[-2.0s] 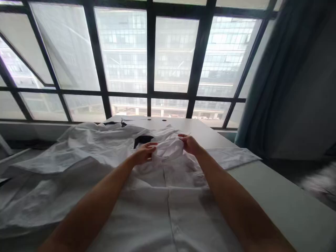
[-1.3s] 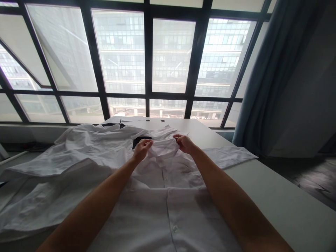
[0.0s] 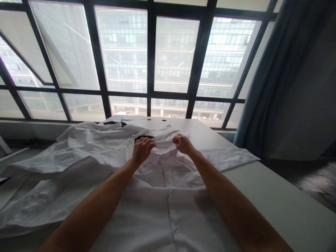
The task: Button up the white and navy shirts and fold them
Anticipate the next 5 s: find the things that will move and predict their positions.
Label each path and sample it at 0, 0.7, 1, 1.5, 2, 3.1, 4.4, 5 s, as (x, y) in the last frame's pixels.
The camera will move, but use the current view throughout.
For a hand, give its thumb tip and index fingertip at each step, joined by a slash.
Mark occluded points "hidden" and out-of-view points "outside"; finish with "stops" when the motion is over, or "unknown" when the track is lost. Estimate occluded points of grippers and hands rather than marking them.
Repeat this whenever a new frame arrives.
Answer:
white button-up shirt: (168, 200) (168, 198) (168, 197) (169, 199) (169, 199) (168, 198) (168, 193) (162, 173)
left hand: (154, 144)/(154, 144) (151, 144)/(150, 146) (163, 149)/(161, 149) (164, 154)/(163, 155) (163, 150)/(162, 152) (149, 148)/(154, 144) (143, 144)/(140, 145) (144, 120)/(139, 118)
right hand: (175, 142)/(171, 143) (174, 146)/(175, 146) (170, 144)/(173, 142) (171, 140)/(170, 139) (169, 143)/(166, 135) (176, 148)/(175, 149) (185, 151)/(186, 152) (180, 124)/(183, 118)

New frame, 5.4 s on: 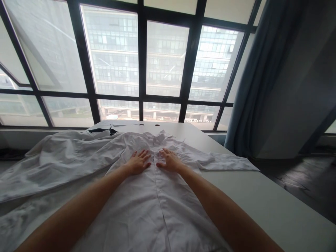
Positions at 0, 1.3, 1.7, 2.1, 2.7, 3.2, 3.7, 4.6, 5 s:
white button-up shirt: (158, 197) (161, 190) (162, 189) (162, 188) (161, 187) (161, 188) (161, 189) stops
left hand: (150, 164)/(152, 156) (153, 150)/(152, 152) (156, 152)/(155, 153) (157, 148)/(156, 152) stops
right hand: (157, 163)/(159, 152) (156, 150)/(157, 152) stops

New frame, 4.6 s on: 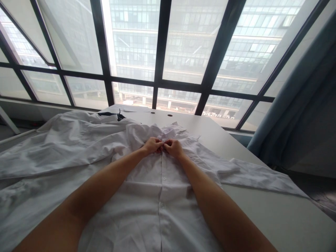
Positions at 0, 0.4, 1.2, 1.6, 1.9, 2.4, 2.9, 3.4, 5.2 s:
white button-up shirt: (161, 193) (163, 192) (161, 191) (162, 190) (161, 189) (162, 190) (162, 188) (161, 192) (160, 214)
left hand: (165, 143)/(163, 147) (165, 143)/(164, 146) (164, 144)/(163, 148) (165, 144)/(161, 149) (164, 145)/(163, 148) (164, 144)/(163, 146) (164, 143)/(164, 144) (158, 153)/(160, 146) (35, 168)/(24, 171)
right hand: (164, 145)/(163, 145) (164, 145)/(163, 145) (162, 145)/(164, 146) (163, 146)/(164, 146) (164, 146)/(164, 146) (164, 144)/(165, 145) (164, 143)/(165, 146) (164, 146)/(165, 147) (200, 228)/(203, 221)

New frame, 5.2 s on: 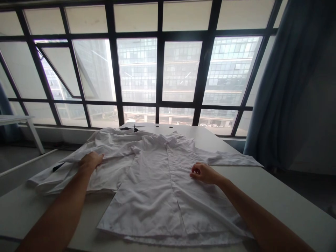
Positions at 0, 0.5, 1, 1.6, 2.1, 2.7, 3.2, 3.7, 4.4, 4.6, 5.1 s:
left hand: (106, 153)/(100, 155) (97, 152)/(86, 152) unknown
right hand: (191, 174)/(193, 174) (191, 175)/(193, 174) (191, 175)/(193, 173) (189, 162)/(186, 170) (184, 175)/(182, 172) (196, 191)/(192, 176) (193, 187)/(196, 181) (196, 176)/(198, 179) (212, 188)/(211, 186) (216, 192)/(214, 190) (207, 183)/(202, 177)

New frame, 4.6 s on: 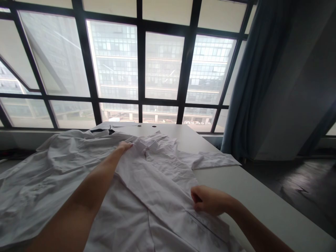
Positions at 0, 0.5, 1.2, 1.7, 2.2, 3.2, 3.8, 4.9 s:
white button-up shirt: (152, 195) (150, 192) (146, 202) (149, 192) (149, 196) (150, 204) (139, 208) (144, 210)
left hand: (133, 144)/(129, 147) (130, 143)/(127, 141) (129, 165)/(127, 158) (133, 154)/(130, 148) (134, 157)/(132, 152) (131, 164)/(130, 160) (109, 190)/(116, 187) (122, 211)/(120, 202)
right hand: (200, 209)/(197, 206) (189, 200)/(183, 192) (141, 205)/(137, 188) (138, 199)/(138, 180) (138, 200)/(137, 181) (206, 148)/(206, 146) (154, 197)/(151, 188) (177, 170)/(176, 169)

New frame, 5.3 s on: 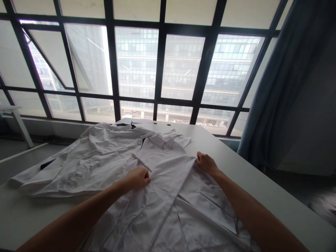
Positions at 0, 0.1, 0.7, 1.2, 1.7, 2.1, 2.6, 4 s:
white button-up shirt: (167, 190) (167, 191) (168, 190) (164, 183) (163, 184) (162, 182) (164, 182) (165, 171)
left hand: (149, 180)/(147, 181) (149, 180)/(147, 181) (152, 177)/(154, 173) (152, 178)/(154, 171) (157, 180)/(156, 168) (157, 180)/(155, 168) (153, 158)/(151, 152) (148, 130)/(148, 128)
right hand: (198, 158)/(197, 159) (201, 159)/(200, 159) (197, 157)/(195, 158) (181, 142)/(182, 144) (178, 143)/(179, 142) (181, 144)/(185, 143) (181, 152)/(182, 149) (186, 133)/(186, 133)

